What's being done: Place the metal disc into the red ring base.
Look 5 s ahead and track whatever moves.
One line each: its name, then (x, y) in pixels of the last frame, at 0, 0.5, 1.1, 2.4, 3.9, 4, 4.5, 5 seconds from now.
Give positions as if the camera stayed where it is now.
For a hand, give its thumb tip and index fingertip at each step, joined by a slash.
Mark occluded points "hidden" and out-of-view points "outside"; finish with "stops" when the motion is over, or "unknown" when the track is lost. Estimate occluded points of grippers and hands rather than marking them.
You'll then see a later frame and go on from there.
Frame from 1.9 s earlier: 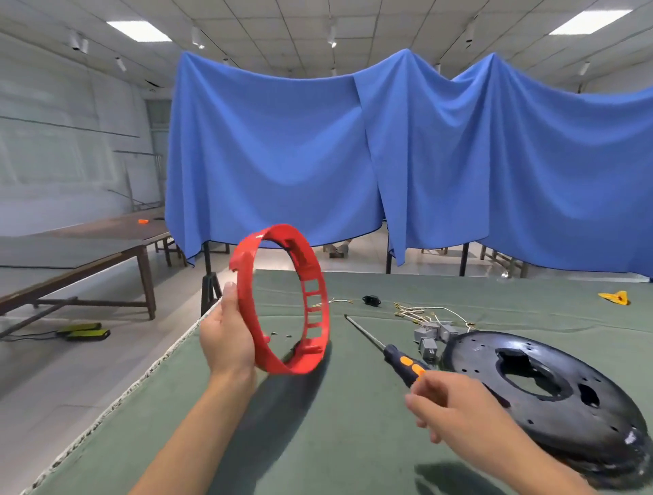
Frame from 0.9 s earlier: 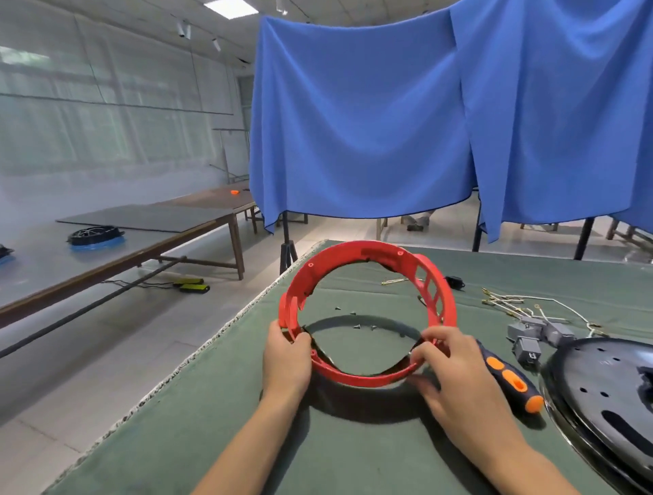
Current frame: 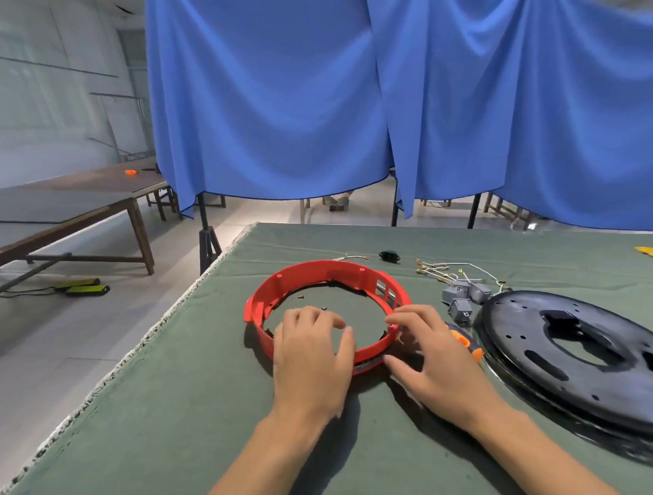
red plastic ring base: (329, 314) (333, 318) (336, 320) (329, 326) (332, 333) (330, 335) (323, 347) (367, 379)
black and silver metal disc: (576, 357) (630, 373) (505, 198) (378, 250) (355, 265) (340, 275) (311, 303) (319, 311)
left hand: (349, 324)/(344, 321) (385, 351)/(383, 338) (353, 331)/(355, 325) (254, 312)/(243, 309) (232, 289)/(242, 285) (232, 290)/(244, 284) (213, 290)/(239, 295) (238, 301)/(244, 293)
right hand: (383, 357)/(382, 324) (493, 362)/(531, 335) (455, 229)/(470, 173) (440, 268)/(436, 260) (421, 286)/(419, 264) (408, 301)/(411, 266) (375, 294)/(391, 285) (390, 284)/(400, 260)

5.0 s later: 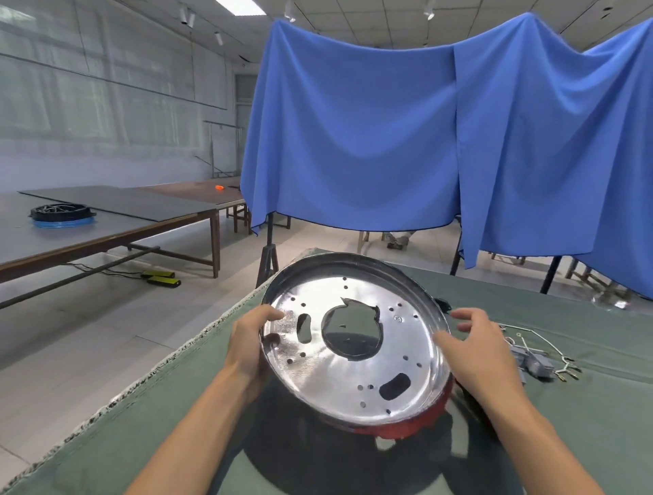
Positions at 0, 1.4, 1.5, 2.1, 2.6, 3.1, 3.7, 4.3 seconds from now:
red plastic ring base: (393, 424) (386, 482) (386, 483) (390, 489) (395, 494) (348, 398) (352, 406) (369, 409)
black and silver metal disc: (356, 340) (380, 373) (386, 369) (394, 394) (399, 379) (388, 340) (387, 346) (400, 347)
left hand: (286, 315)/(292, 310) (278, 288)/(322, 314) (281, 289)/(322, 315) (306, 306)/(332, 322) (328, 335)/(332, 344) (306, 311)/(330, 288) (301, 294)/(319, 272) (307, 317)/(318, 279)
right hand: (433, 332)/(448, 310) (468, 339)/(463, 347) (478, 338)/(479, 351) (439, 326)/(446, 346) (463, 320)/(479, 350) (455, 295)/(451, 308) (458, 287)/(457, 313) (475, 276)/(495, 327)

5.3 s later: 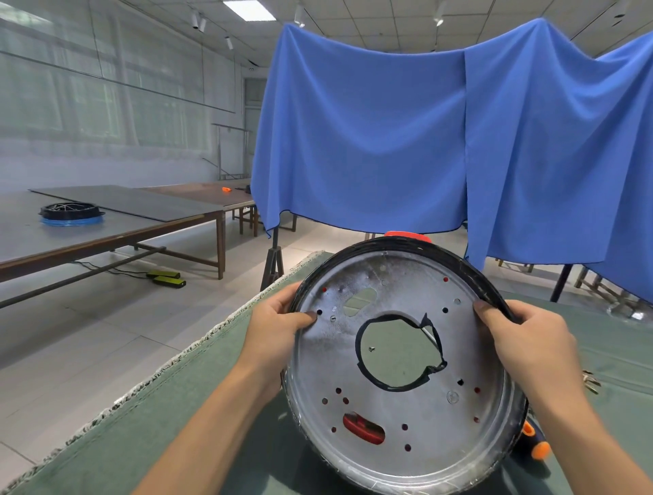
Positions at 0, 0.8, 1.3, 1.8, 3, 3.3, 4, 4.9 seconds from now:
red plastic ring base: (364, 428) (355, 261) (369, 261) (335, 298) (370, 419) (357, 421) (352, 419) (354, 425)
black and silver metal disc: (403, 362) (422, 368) (438, 371) (435, 356) (410, 349) (407, 357) (403, 357) (402, 355)
left hand: (312, 320)/(320, 282) (319, 305)/(327, 272) (337, 302)/(343, 267) (331, 313)/(346, 267) (330, 284)/(346, 261) (325, 283)/(346, 266) (314, 284)/(331, 271) (309, 289)/(322, 272)
right hand: (474, 295)/(474, 316) (498, 316)/(501, 348) (516, 318)/(529, 358) (518, 309)/(534, 348) (500, 295)/(497, 325) (488, 287)/(497, 323) (481, 274)/(485, 314) (483, 283)/(485, 318)

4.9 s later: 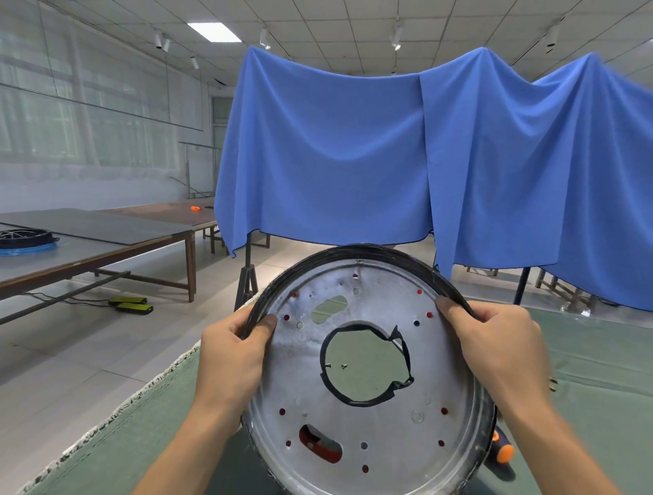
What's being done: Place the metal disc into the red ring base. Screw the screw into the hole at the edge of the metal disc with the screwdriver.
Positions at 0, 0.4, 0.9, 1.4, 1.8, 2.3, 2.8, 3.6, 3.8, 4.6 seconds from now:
red plastic ring base: (323, 449) (322, 451) (324, 450) outside outside outside hidden hidden hidden hidden
black and silver metal disc: (367, 373) (367, 375) (368, 374) (373, 391) (371, 474) outside (375, 483) stops
black and orange screwdriver: (500, 445) (500, 445) (500, 445) (500, 445) (500, 445) (500, 445) (500, 445) (462, 379) (466, 331) (407, 296)
left hand: (274, 312)/(285, 294) (276, 313)/(284, 297) (275, 313)/(285, 296) (281, 317)/(291, 322) (277, 389)/(273, 399) (276, 408)/(264, 413) (286, 338)/(288, 332) (298, 311)/(299, 319) (307, 270)/(309, 278) (366, 297)/(369, 306)
right hand: (441, 295)/(445, 329) (439, 298)/(446, 325) (438, 294)/(441, 322) (444, 311)/(455, 343) (446, 393)/(476, 424) (449, 425)/(480, 437) (429, 344)/(450, 385) (463, 379)/(479, 393) (457, 335)/(471, 343) (369, 298)/(376, 311)

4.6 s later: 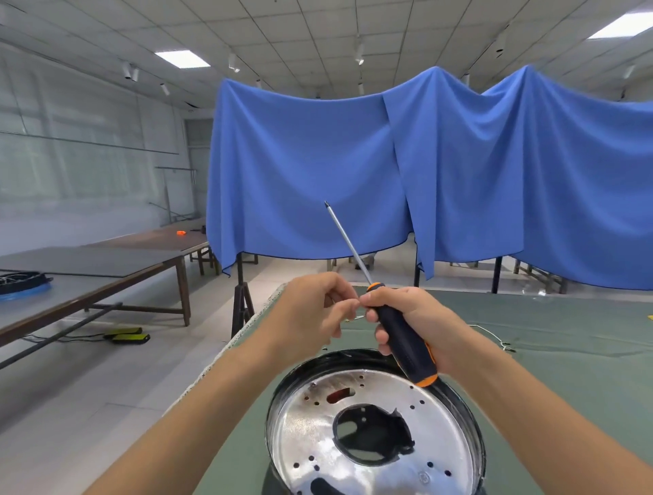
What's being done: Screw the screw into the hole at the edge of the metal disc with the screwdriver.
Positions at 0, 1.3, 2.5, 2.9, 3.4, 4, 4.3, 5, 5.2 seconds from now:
black and orange screwdriver: (380, 296) (390, 321) (384, 344) (373, 349) (384, 310) (393, 309) (367, 312) (363, 319) (363, 319)
small screw: hidden (273, 290) (269, 299) (269, 268) (280, 309) (314, 296) (301, 304) (298, 316) (300, 318)
left hand: (353, 300)/(356, 305) (269, 295)/(276, 297) (266, 296)/(277, 295) (312, 293)/(326, 299) (321, 302)/(328, 305) (299, 348)/(306, 352) (296, 377)/(312, 381) (301, 381)/(319, 372) (297, 387)/(321, 374)
right hand: (355, 300)/(361, 308) (377, 341)/(395, 324) (357, 357)/(387, 373) (365, 340)/(357, 349) (374, 316)/(370, 299) (381, 306)/(381, 297) (357, 315)/(357, 303) (355, 319)/(355, 310) (356, 321)/(357, 311)

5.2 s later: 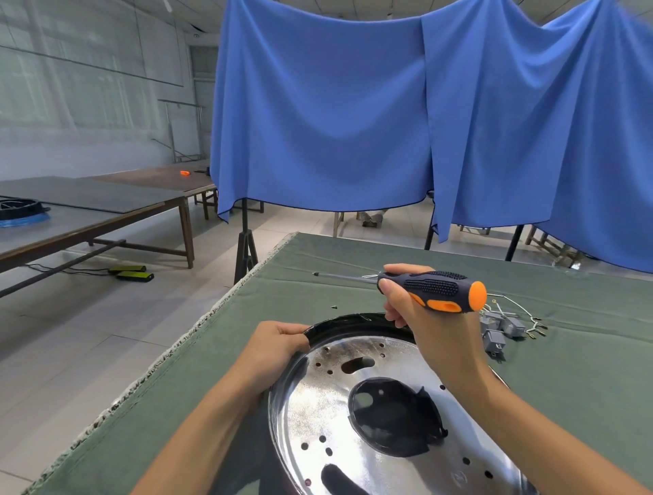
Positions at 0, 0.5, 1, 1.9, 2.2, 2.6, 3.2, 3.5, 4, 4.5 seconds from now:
black and orange screwdriver: (400, 283) (401, 288) (406, 287) (408, 291) (405, 292) (409, 287) (453, 257) (444, 265) (433, 270) (427, 273)
small screw: (315, 274) (314, 278) (317, 278) (317, 283) (313, 282) (311, 280) (327, 312) (328, 340) (325, 346) (324, 347)
left hand: (304, 350)/(333, 338) (301, 354)/(327, 347) (303, 359)/(332, 345) (299, 368)/(323, 351) (299, 366)/(324, 348) (300, 365)/(324, 346) (301, 368)/(331, 350) (300, 365)/(329, 349) (297, 361)/(325, 343) (297, 361)/(326, 344)
right hand: (385, 283)/(387, 271) (384, 287)/(385, 274) (390, 285)/(391, 274) (391, 288)/(391, 278) (387, 288)/(387, 278) (392, 280)/(390, 274) (445, 231)/(438, 261) (435, 240)/(430, 265) (423, 247)/(420, 267) (418, 249)/(420, 273)

